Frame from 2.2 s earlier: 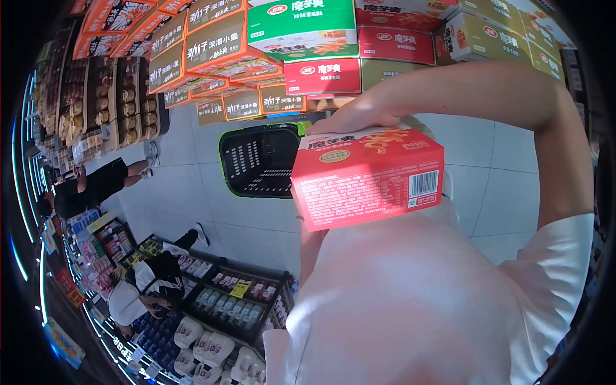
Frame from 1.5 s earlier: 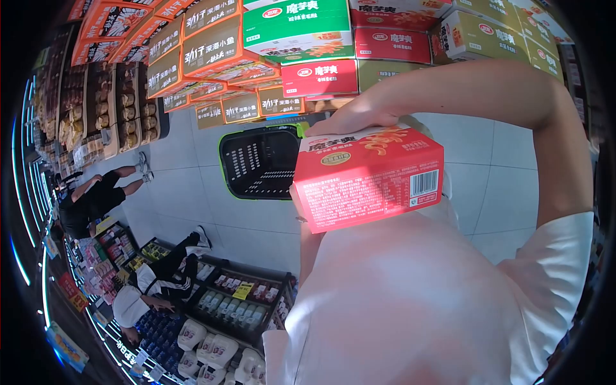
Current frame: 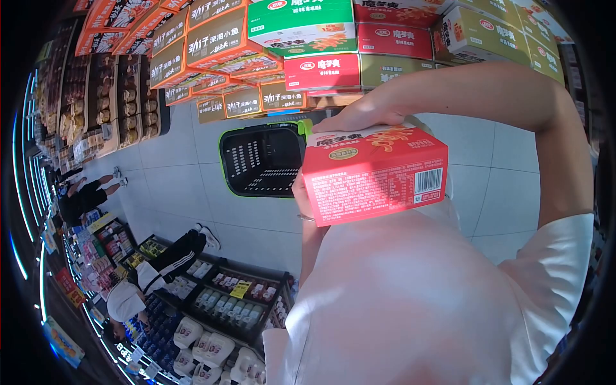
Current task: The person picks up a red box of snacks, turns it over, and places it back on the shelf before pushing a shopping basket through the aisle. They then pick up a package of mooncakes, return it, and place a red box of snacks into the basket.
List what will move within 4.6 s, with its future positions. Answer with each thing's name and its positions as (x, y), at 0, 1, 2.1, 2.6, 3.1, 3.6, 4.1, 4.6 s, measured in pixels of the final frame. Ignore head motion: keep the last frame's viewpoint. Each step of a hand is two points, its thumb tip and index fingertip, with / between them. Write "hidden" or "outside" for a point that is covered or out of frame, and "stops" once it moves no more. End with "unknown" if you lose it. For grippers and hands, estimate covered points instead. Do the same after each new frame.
red and white snack box: (374, 174) (376, 146) (360, 139) (318, 139) (338, 115) (326, 124) (337, 125) (334, 128)
left hand: (322, 169)/(321, 159) (315, 174)/(318, 166) (313, 169)/(317, 165) (314, 164)/(314, 154) (288, 144)/(300, 132) (309, 152)/(311, 145) (308, 149)/(309, 142) (271, 156)/(282, 152)
right hand: (312, 132)/(330, 150) (307, 79)/(323, 117) (325, 84)/(335, 119) (305, 50)/(288, 100) (347, 160)/(343, 134) (370, 124)/(366, 113) (340, 116)/(343, 120) (340, 107)/(341, 121)

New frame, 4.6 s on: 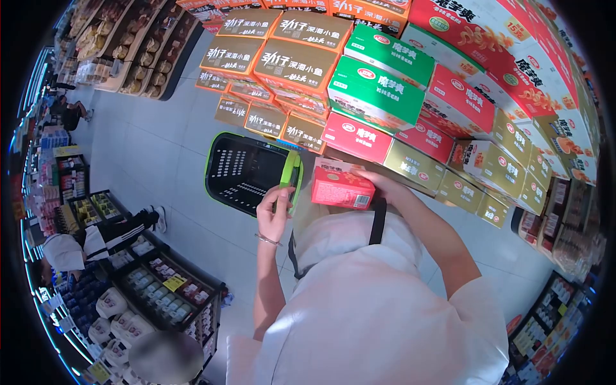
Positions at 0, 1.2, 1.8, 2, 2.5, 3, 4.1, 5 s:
red and white snack box: (343, 186) (320, 209) (325, 209) (327, 209) (325, 211) (323, 211) (370, 217) (445, 168)
left hand: (285, 191)/(293, 191) (309, 222)/(304, 202) (316, 220)/(310, 202) (317, 221)/(310, 202) (316, 224)/(310, 203) (314, 226)/(307, 205) (312, 231)/(310, 201) (311, 215)/(311, 208)
right hand: (354, 170)/(348, 180) (509, 272)/(502, 223) unknown

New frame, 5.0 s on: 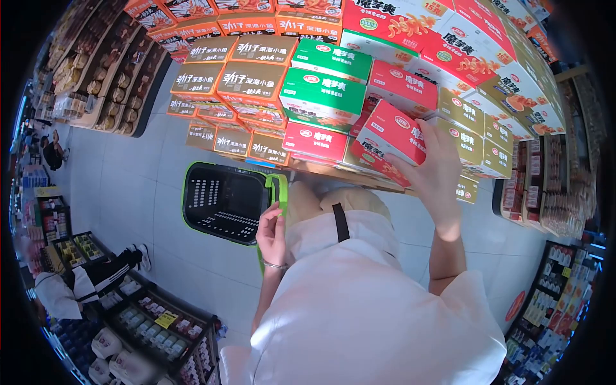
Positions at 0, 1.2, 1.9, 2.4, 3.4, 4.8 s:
red and white snack box: (391, 142) (390, 132) (395, 113) (399, 119) stops
left hand: (281, 218)/(281, 212) (286, 217)/(288, 213) (294, 219)/(291, 211) (294, 219)/(293, 212) (292, 211)/(289, 201) (312, 132)/(297, 109)
right hand: (392, 158)/(421, 122) (388, 149)/(411, 115) (394, 130)/(404, 97) (426, 152)/(450, 112) (409, 155)/(445, 102) (317, 108)/(315, 71)

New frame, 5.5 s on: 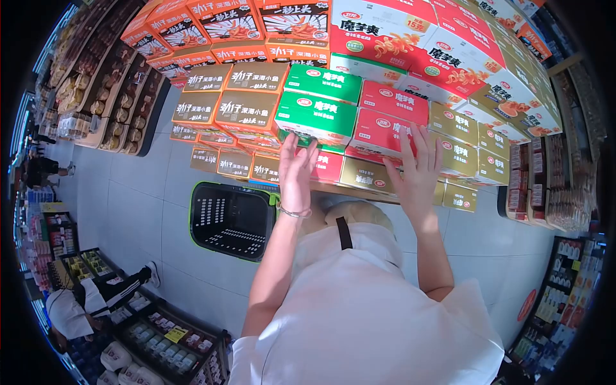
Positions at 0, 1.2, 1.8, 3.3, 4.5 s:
black shopping basket with green handle: (233, 220) (233, 220) (233, 220) (223, 220) (202, 227)
left hand: (300, 150)/(296, 133) (335, 198)/(342, 174) (334, 201)/(341, 175) (281, 278)/(268, 266) (251, 292)/(250, 282)
right hand: (391, 159)/(403, 131) (436, 174)/(457, 150) (463, 176)/(494, 163) (275, 256)/(260, 246) (258, 264)/(260, 261)

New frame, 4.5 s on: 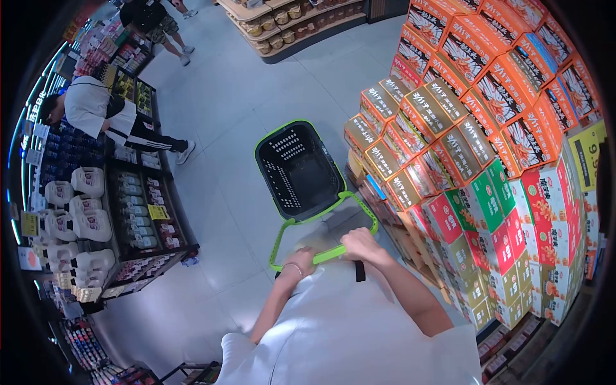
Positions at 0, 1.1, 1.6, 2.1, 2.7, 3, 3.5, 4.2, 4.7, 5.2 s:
black shopping basket with green handle: (300, 171) (294, 192) (329, 253) (353, 291) (379, 272) (379, 249) (373, 238) (362, 236) (365, 240) (345, 227)
left hand: (314, 262)/(320, 253) (269, 267)/(275, 259) (319, 302)/(321, 289) (343, 312)/(347, 300) (385, 290)/(381, 282) (391, 278)/(386, 272) (378, 279)/(373, 271) (329, 315)/(325, 309) (333, 325)/(330, 319) (313, 312)/(310, 304)
right hand: (348, 249)/(350, 248) (303, 264)/(305, 262) (324, 301)/(328, 293) (347, 320)/(353, 313) (390, 285)/(395, 285) (392, 267)/(397, 268) (390, 265)/(391, 264) (378, 296)/(378, 293) (373, 315)/(374, 311) (354, 308)/(355, 304)

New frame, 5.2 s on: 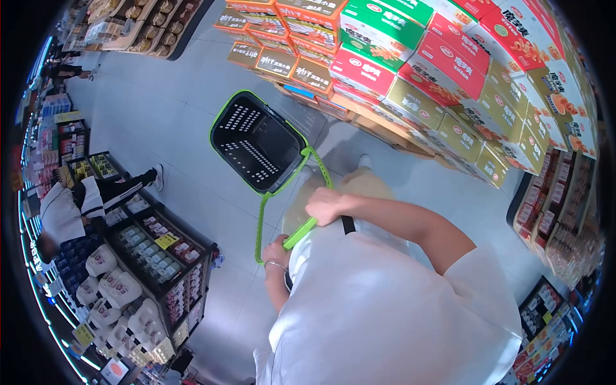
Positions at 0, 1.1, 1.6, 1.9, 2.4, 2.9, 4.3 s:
black shopping basket with green handle: (259, 142) (198, 149) (200, 198) (187, 208) (161, 191) (167, 220) (186, 209)
left hand: (292, 244)/(287, 238) (208, 238)/(208, 235) (198, 259)/(198, 253) (178, 253)/(180, 248) (153, 236)/(156, 232) (153, 246)/(158, 243) (147, 212)/(151, 210)
right hand: (322, 220)/(323, 215) (237, 232)/(239, 227) (226, 265)/(229, 261) (200, 265)/(206, 263) (169, 252)/(173, 250) (171, 264)/(175, 264) (156, 239)/(160, 239)

